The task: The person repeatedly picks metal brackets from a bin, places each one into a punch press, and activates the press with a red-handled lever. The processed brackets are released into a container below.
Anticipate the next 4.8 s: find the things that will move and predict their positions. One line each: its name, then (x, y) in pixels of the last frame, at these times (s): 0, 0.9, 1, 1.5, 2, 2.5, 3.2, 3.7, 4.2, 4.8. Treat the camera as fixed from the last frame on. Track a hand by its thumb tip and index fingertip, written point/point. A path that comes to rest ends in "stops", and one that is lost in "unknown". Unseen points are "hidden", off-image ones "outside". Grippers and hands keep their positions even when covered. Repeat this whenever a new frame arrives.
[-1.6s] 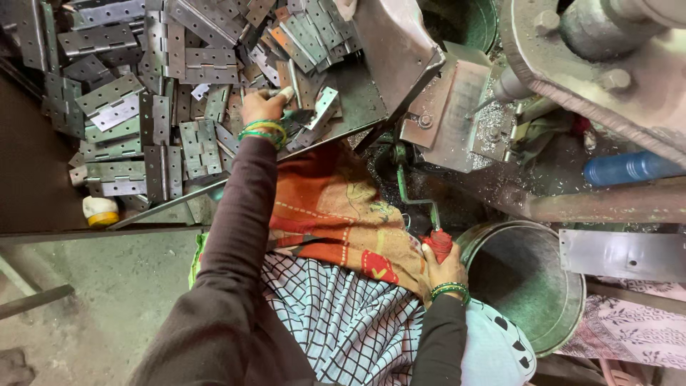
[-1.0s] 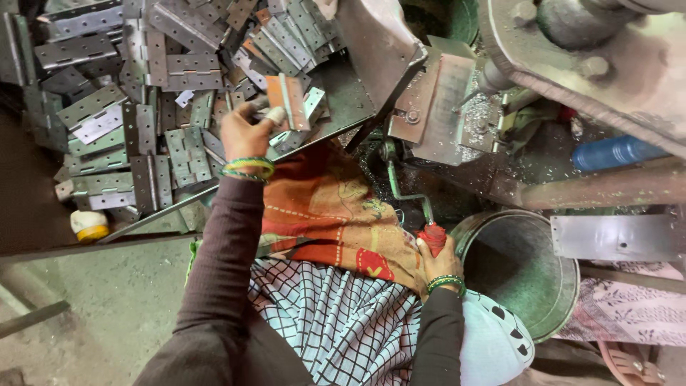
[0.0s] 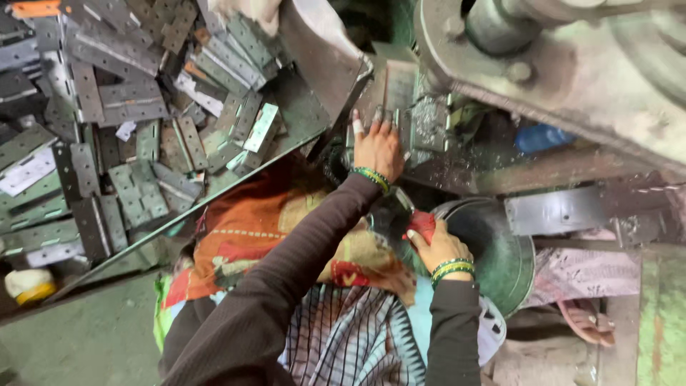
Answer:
rusty steel hinge bracket: (390, 124) (393, 124) (394, 124) (395, 124) (398, 113) (399, 102) (400, 89) (395, 104) (413, 170) (393, 139)
red-handled press lever: (420, 223) (408, 234) (407, 233) (405, 234) (415, 229) (423, 223) (412, 236) (417, 227) (398, 228) (400, 230)
left hand: (399, 156)/(392, 128) (398, 156)/(395, 126) (399, 154)/(397, 124) (395, 152)/(395, 128) (394, 134)/(398, 120) (392, 122)/(396, 107) (392, 111)/(396, 95) (406, 138)/(395, 105) (394, 164)/(405, 156) (391, 158)/(392, 130)
right hand: (413, 234)/(438, 226) (398, 239)/(418, 231) (398, 235)/(419, 228) (394, 239)/(418, 230) (405, 238)/(432, 230) (415, 233)/(441, 230) (404, 237)/(428, 232) (408, 236)/(434, 228) (388, 237)/(413, 228) (388, 240)/(413, 231)

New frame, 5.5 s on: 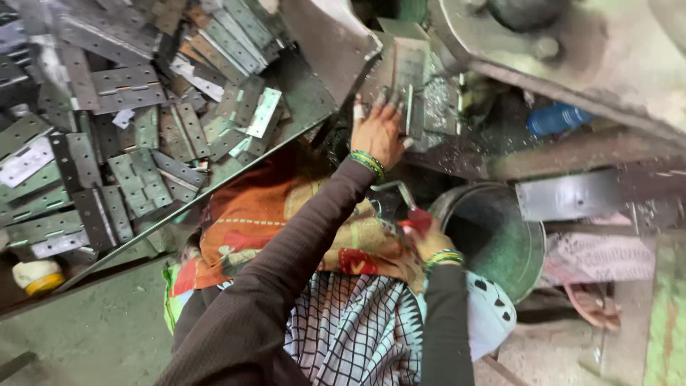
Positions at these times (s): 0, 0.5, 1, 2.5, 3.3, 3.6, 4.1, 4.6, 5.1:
rusty steel hinge bracket: (404, 109) (403, 105) (406, 94) (405, 71) hidden hidden hidden hidden hidden
shiny steel hinge bracket: (264, 114) (264, 114) (264, 114) (264, 114) (265, 102) (253, 95) (382, 137) (382, 126) (399, 104)
left hand: (406, 144)/(400, 105) (403, 138)/(402, 117) (403, 123)/(403, 101) (396, 117)/(398, 105) (262, 119)/(259, 112) (255, 108)/(250, 103) (369, 133)/(354, 125) (396, 160)/(391, 122) (405, 135)/(403, 102)
right hand: (406, 223)/(431, 215) (399, 228)/(423, 221) (401, 222)/(426, 215) (410, 226)/(434, 215) (396, 222)/(417, 212) (396, 221)/(418, 211) (395, 221)/(418, 213) (397, 223)/(420, 214) (409, 225)/(434, 219)

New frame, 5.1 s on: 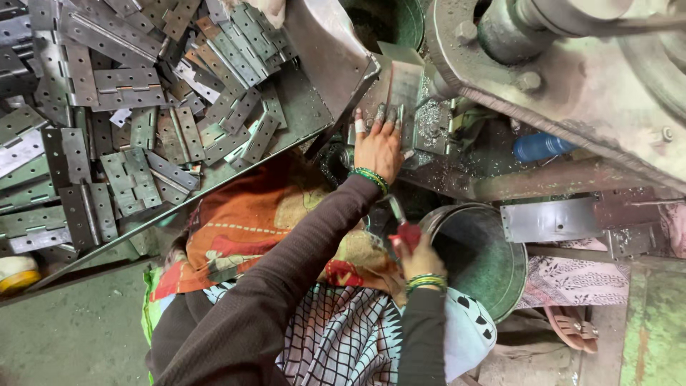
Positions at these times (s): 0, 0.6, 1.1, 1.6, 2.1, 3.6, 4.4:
shiny steel hinge bracket: (392, 122) (399, 113) (402, 103) (403, 97) (403, 88) (393, 156) (390, 135)
red-handled press lever: (407, 234) (405, 236) (419, 226) (419, 229) (408, 233) (415, 223) (395, 233)
left hand: (397, 152)/(396, 121) (395, 137)/(397, 126) (395, 125)/(397, 110) (399, 119)/(401, 107) (403, 118)/(403, 90) (375, 169)/(389, 146) (401, 174)/(404, 152)
right hand: (397, 241)/(422, 237) (398, 237)/(423, 233) (410, 237)/(435, 234) (410, 239)/(435, 235) (397, 242)/(422, 233) (402, 229)/(428, 224) (383, 243)/(407, 237)

